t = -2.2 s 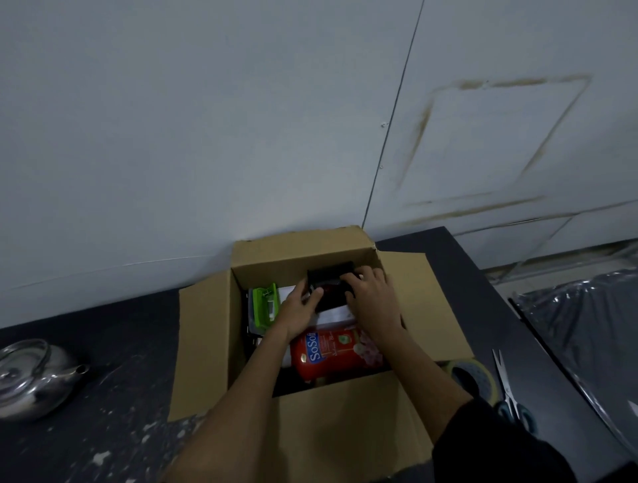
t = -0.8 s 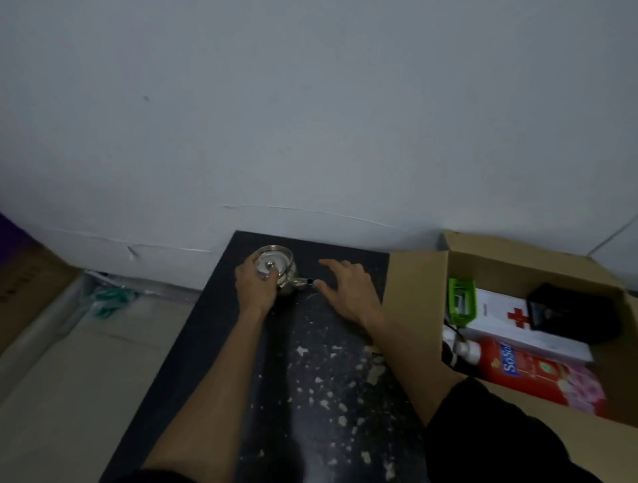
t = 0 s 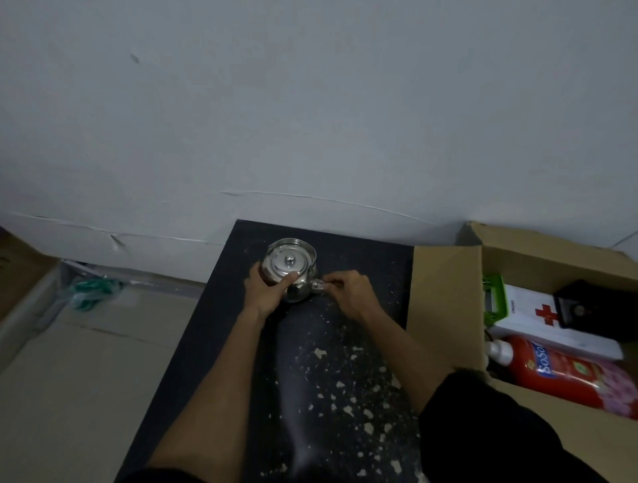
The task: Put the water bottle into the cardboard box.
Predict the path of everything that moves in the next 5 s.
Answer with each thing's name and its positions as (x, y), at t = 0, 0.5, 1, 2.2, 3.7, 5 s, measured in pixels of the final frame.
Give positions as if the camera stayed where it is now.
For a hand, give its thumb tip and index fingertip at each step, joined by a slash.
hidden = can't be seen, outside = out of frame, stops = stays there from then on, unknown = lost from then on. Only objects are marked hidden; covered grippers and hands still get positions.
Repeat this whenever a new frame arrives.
steel kettle: (290, 270) (398, 226) (583, 290) (580, 307) (618, 336) (633, 319)
left hand: (299, 275)/(263, 262) (416, 239)/(371, 210) (625, 306)/(556, 260) (558, 290)/(542, 281) (562, 311)/(545, 289) (555, 317)/(522, 285)
right hand: (326, 284)/(323, 280) (448, 268)/(440, 262) outside/(632, 294) (578, 306)/(614, 288) (637, 326)/(596, 327) (603, 333)/(590, 320)

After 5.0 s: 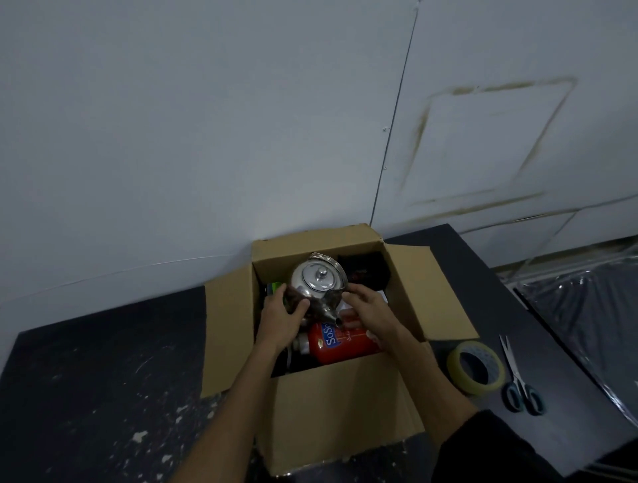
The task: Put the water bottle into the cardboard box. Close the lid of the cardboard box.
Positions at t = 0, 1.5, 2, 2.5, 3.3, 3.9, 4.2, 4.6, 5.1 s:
steel kettle: (318, 286) (319, 286) (293, 303) stops
cardboard box: (331, 334) (331, 334) (331, 334) (333, 337) (310, 354) (322, 364) (322, 369) (311, 358) (310, 350)
left hand: (307, 299)/(288, 282) (298, 283)/(291, 285) (281, 291)/(282, 286) (250, 326)/(236, 313) (190, 366)/(158, 374) (249, 325)/(239, 312) (277, 340)/(260, 327) (262, 368)/(231, 344) (255, 337)/(230, 321)
right hand: (344, 295)/(340, 288) (355, 284)/(363, 265) (371, 284)/(379, 266) (398, 301)/(406, 288) (384, 300)/(409, 301) (403, 285)/(435, 275) (394, 281)/(418, 260) (341, 343)/(333, 324) (345, 309)/(345, 300)

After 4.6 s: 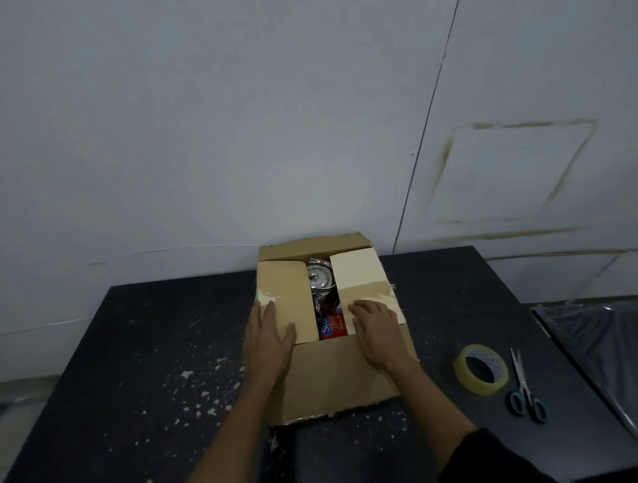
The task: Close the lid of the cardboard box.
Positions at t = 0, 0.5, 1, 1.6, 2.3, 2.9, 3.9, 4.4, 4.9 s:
cardboard box: (330, 324) (329, 321) (331, 327) (331, 319) (334, 329) (335, 328) (329, 307) stops
left hand: (291, 323)/(269, 303) (288, 299)/(270, 286) (290, 266)/(257, 256) (245, 255)/(264, 257) (303, 325)/(272, 294) (306, 324)/(272, 292) (282, 296)/(259, 282) (283, 292)/(271, 275) (301, 281)/(287, 261)
right hand: (356, 314)/(351, 301) (363, 291)/(364, 285) (352, 254)/(368, 243) (377, 233)/(363, 246) (371, 308)/(372, 282) (412, 344)/(409, 301) (372, 279)/(381, 261) (378, 277)/(382, 262) (377, 275)/(381, 259)

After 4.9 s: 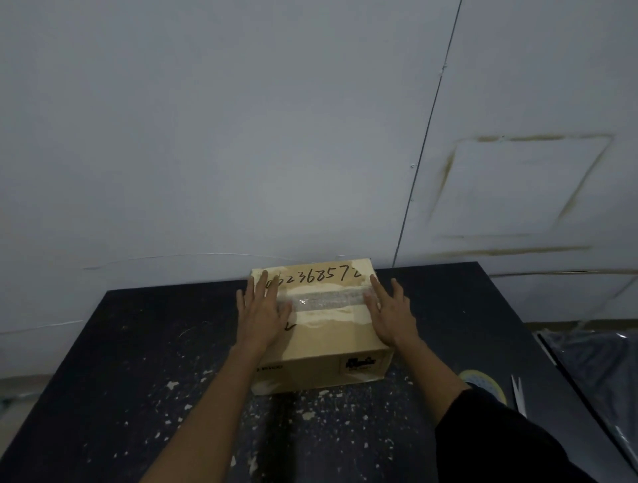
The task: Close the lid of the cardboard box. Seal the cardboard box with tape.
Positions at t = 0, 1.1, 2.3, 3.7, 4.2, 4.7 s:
roll of packing tape: (481, 389) (481, 389) (456, 333) (278, 285) (281, 287) (275, 291)
left hand: (288, 297)/(276, 275) (462, 391)/(452, 361) (433, 317)/(433, 300) (251, 291)/(257, 292) (248, 293)/(253, 297) (242, 299)/(247, 301)
right hand: (367, 293)/(373, 276) (512, 395)/(514, 378) (463, 315)/(452, 309) (293, 287)/(295, 272) (294, 290)/(297, 271) (287, 299)/(289, 266)

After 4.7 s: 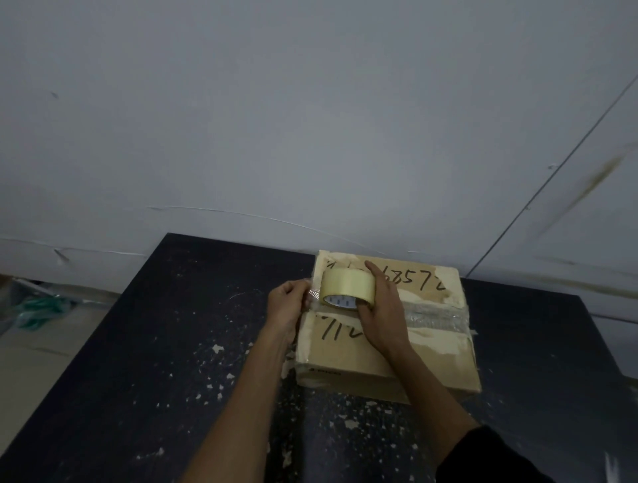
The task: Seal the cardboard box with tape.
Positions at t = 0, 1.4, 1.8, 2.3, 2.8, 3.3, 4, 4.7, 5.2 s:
roll of packing tape: (348, 288) (357, 288) (354, 288) (354, 288) (354, 288) (353, 288) (360, 291) (362, 292) (367, 295)
left hand: (308, 286)/(312, 290) (299, 288)/(304, 292) (300, 293)/(307, 298) (307, 299)/(312, 300) (306, 296)/(305, 312) (310, 298)/(309, 285) (325, 312)/(315, 283) (335, 319)/(327, 282) (367, 331)/(338, 287)
right hand: (359, 300)/(368, 262) (378, 300)/(378, 260) (375, 303)/(376, 261) (372, 300)/(375, 261) (370, 300)/(373, 267) (367, 297)/(371, 269) (378, 304)/(382, 260) (377, 301)/(380, 274) (374, 307)/(388, 273)

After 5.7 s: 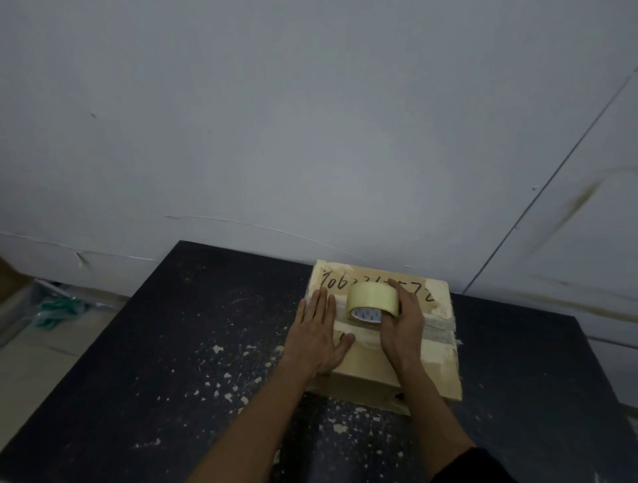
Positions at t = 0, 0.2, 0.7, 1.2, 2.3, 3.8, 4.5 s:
roll of packing tape: (373, 302) (381, 302) (379, 303) (397, 310) (406, 310) (429, 315) (433, 314)
left hand: (354, 331)/(330, 292) (354, 331)/(332, 291) (364, 339)/(343, 296) (370, 341)/(354, 295) (373, 341)/(361, 298) (410, 350)/(395, 306) (424, 352)/(408, 307)
right hand: (388, 315)/(390, 284) (398, 318)/(400, 281) (393, 317)/(389, 285) (409, 322)/(416, 290) (422, 323)/(421, 283) (444, 325)/(459, 297) (448, 328)/(458, 304)

